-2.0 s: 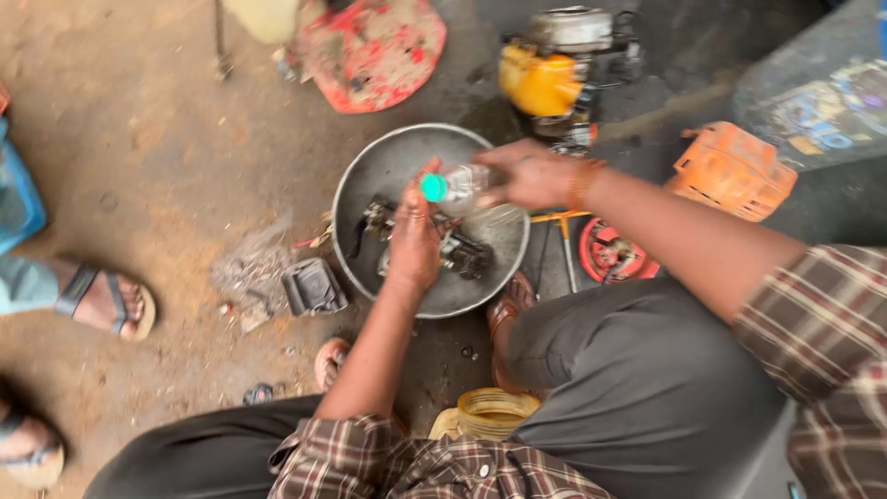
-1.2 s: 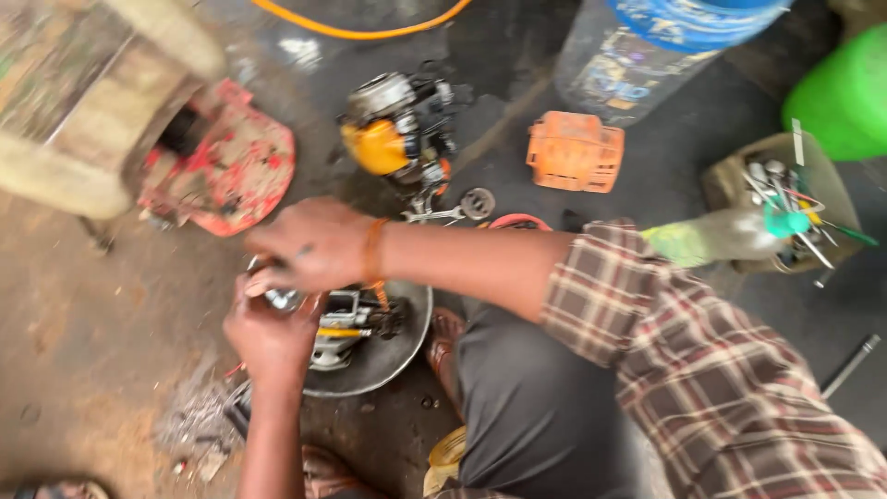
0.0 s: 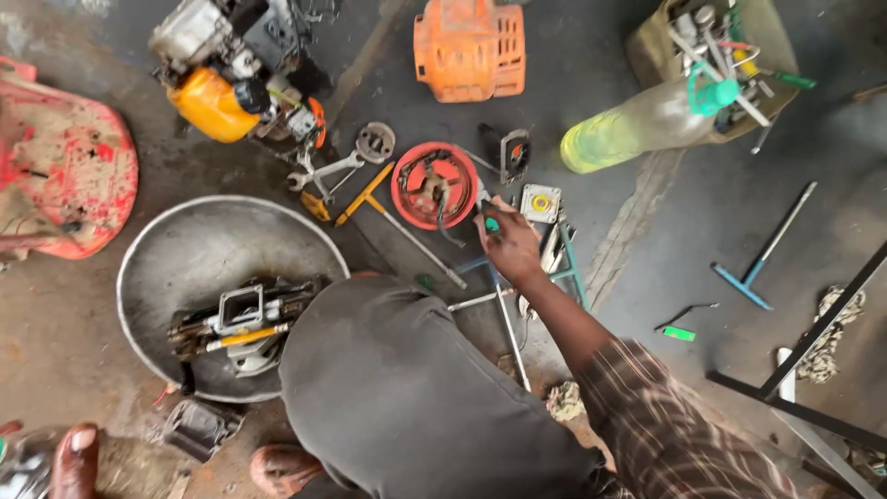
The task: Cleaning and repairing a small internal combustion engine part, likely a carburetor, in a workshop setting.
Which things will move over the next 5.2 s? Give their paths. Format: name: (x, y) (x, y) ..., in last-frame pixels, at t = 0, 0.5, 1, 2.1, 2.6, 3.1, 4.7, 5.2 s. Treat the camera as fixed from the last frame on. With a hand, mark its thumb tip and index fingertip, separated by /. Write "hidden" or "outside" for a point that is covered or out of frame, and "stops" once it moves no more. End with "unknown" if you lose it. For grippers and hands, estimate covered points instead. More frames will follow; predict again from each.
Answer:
small clear plastic bottle: (31, 469) (56, 468) (79, 468) (80, 453) (79, 465) (78, 476) (94, 434) (91, 490)
large plastic bottle with green loop: (640, 126) (640, 130) (631, 130) (611, 147) (603, 145) (607, 145) (619, 130) (515, 177)
green cap of large bottle: (723, 93) hidden hidden (680, 106) (670, 100) (672, 100) hidden hidden
right hand: (492, 230)/(491, 211) (712, 80)/(739, 79) (707, 92)/(717, 85) (698, 118)/(668, 102) (645, 109)/(679, 95) (663, 117)/(666, 83) (631, 118)/(708, 75) unknown

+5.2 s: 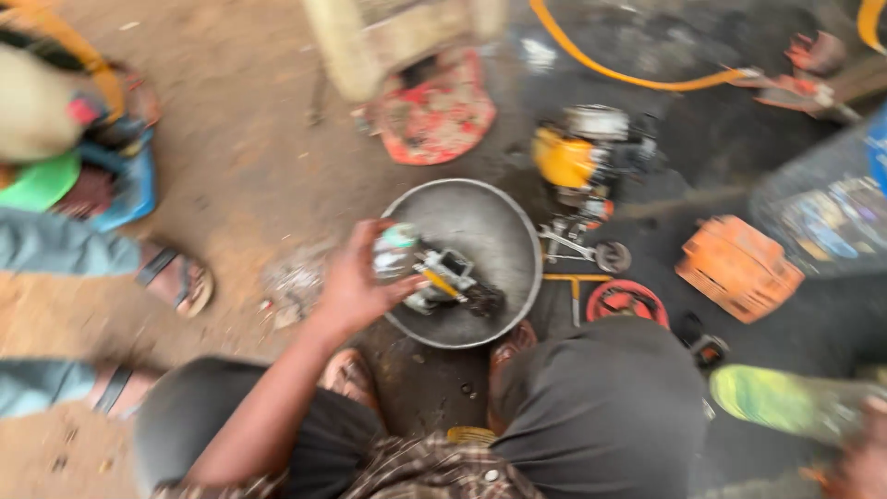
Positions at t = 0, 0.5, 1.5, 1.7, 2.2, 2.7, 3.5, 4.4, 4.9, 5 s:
small clear plastic bottle: (396, 255) (386, 273) (398, 273) (404, 278) (392, 293) (372, 289) (374, 290) (379, 294) (365, 295) (365, 294)
large plastic bottle with green loop: (767, 353) (666, 257) (745, 243) (710, 306) (491, 318) (472, 312) (493, 329) (497, 337) (487, 334) (490, 334)
left hand: (422, 282)/(385, 226) (416, 297)/(383, 239) (428, 297)/(397, 238) (432, 305)/(403, 244) (428, 321)/(402, 251) (428, 316)/(407, 255) (425, 317)/(408, 256) (422, 313)/(410, 259) (417, 316)/(402, 260) (416, 315)/(402, 262)

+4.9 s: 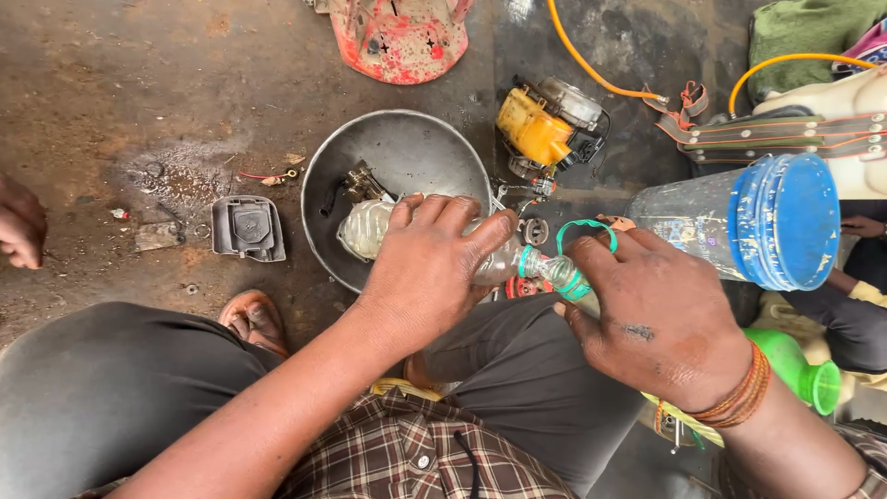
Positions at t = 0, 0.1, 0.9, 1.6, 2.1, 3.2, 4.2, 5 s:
left hand: (496, 286)/(511, 220) (495, 285)/(509, 222) (486, 279)/(498, 218) (476, 280)/(496, 209) (475, 281)/(494, 210) (476, 282)/(493, 212) (482, 282)/(494, 216) (484, 280)/(492, 219)

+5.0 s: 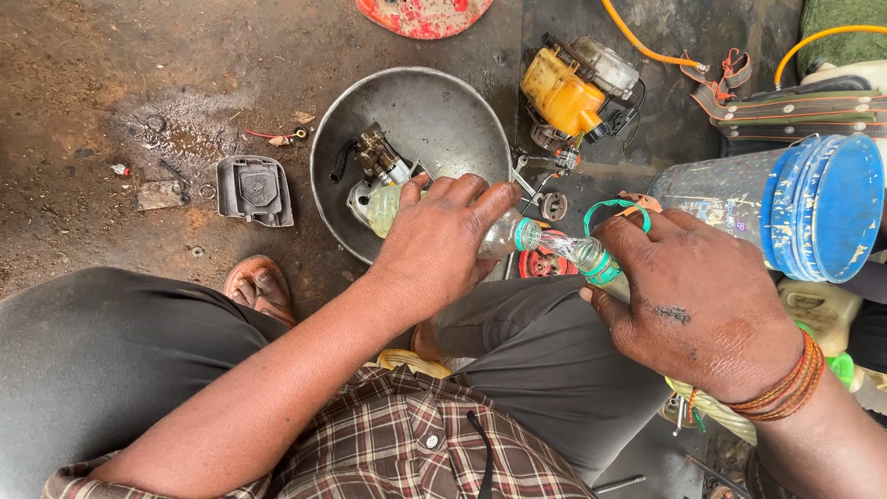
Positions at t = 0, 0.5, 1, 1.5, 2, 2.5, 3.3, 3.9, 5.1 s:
small clear plastic bottle: (448, 222) (445, 222) (482, 236) (543, 244) (534, 173) (499, 161) (504, 186) (559, 229) (474, 173)
small teal bottle cap: hidden hidden hidden hidden hidden (575, 320) (632, 294) (744, 242) (493, 139)
large plastic bottle with green loop: (654, 330) (652, 331) (652, 331) (733, 365) (737, 372) (664, 357) (670, 365) stops
left hand: (498, 259)/(511, 194) (498, 256)/(510, 195) (528, 279)/(537, 207) (572, 283)/(573, 201) (548, 211)/(547, 140) (503, 189)/(505, 135) (510, 208)/(512, 153) (570, 255)/(587, 196) (488, 197)/(474, 166)
right hand: (593, 302)/(609, 234) (595, 302)/(609, 237) (601, 307)/(618, 239) (725, 310)/(774, 244) (799, 394)/(849, 399) (694, 362)/(733, 375) (555, 318)/(562, 314) (706, 261)/(725, 236) (575, 378)/(576, 380)

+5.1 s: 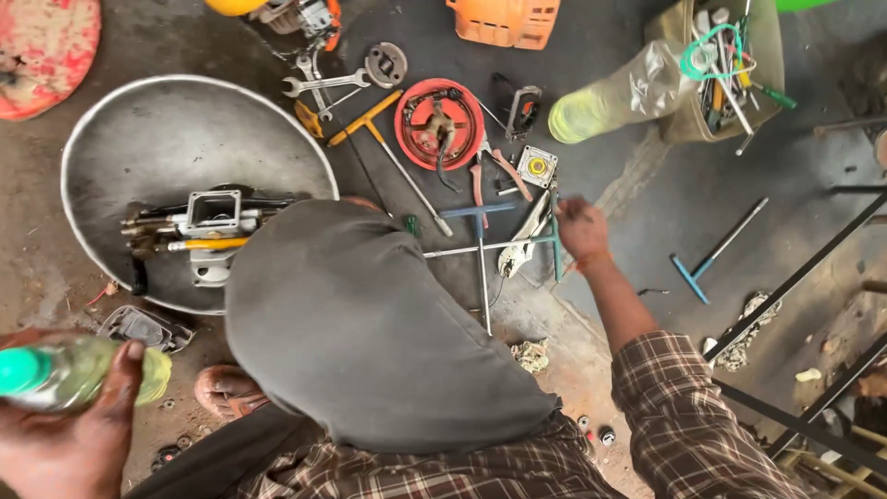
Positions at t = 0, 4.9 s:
small clear plastic bottle: (80, 374) (41, 353)
small teal bottle cap: (17, 370) outside
left hand: (136, 350)/(85, 357) (100, 323)/outside

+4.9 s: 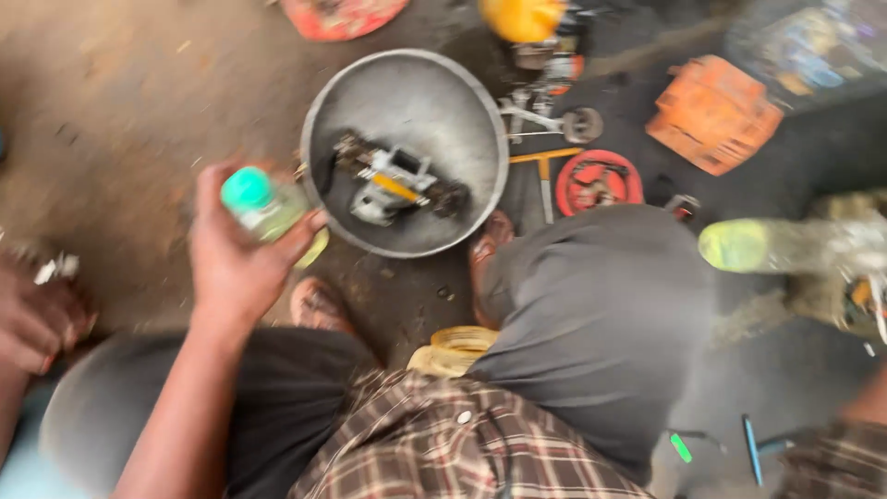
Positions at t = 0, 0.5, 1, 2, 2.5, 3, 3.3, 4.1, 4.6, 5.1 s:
small clear plastic bottle: (277, 215) (362, 220) (461, 139) (478, 183) (421, 150) (421, 147) (440, 136) (458, 144) (470, 151) (400, 151)
small teal bottle cap: (247, 190) (339, 202) (444, 114) (435, 196) (380, 183) (373, 179) (389, 166) (414, 170) (402, 119) (291, 57)
metal engine pump assembly with yellow tube: (395, 183) (395, 183) (395, 183) (390, 209) (392, 182) (381, 177) (377, 177) (386, 177) (343, 176) (343, 176)
left hand: (323, 219)/(263, 174) (391, 227)/(352, 183) (495, 144)/(438, 105) (360, 225)/(355, 239) (369, 192)/(367, 211) (361, 185)/(345, 195) (371, 150)/(358, 167) (413, 203)/(350, 163) (395, 123)/(400, 120) (280, 72)/(330, 26)

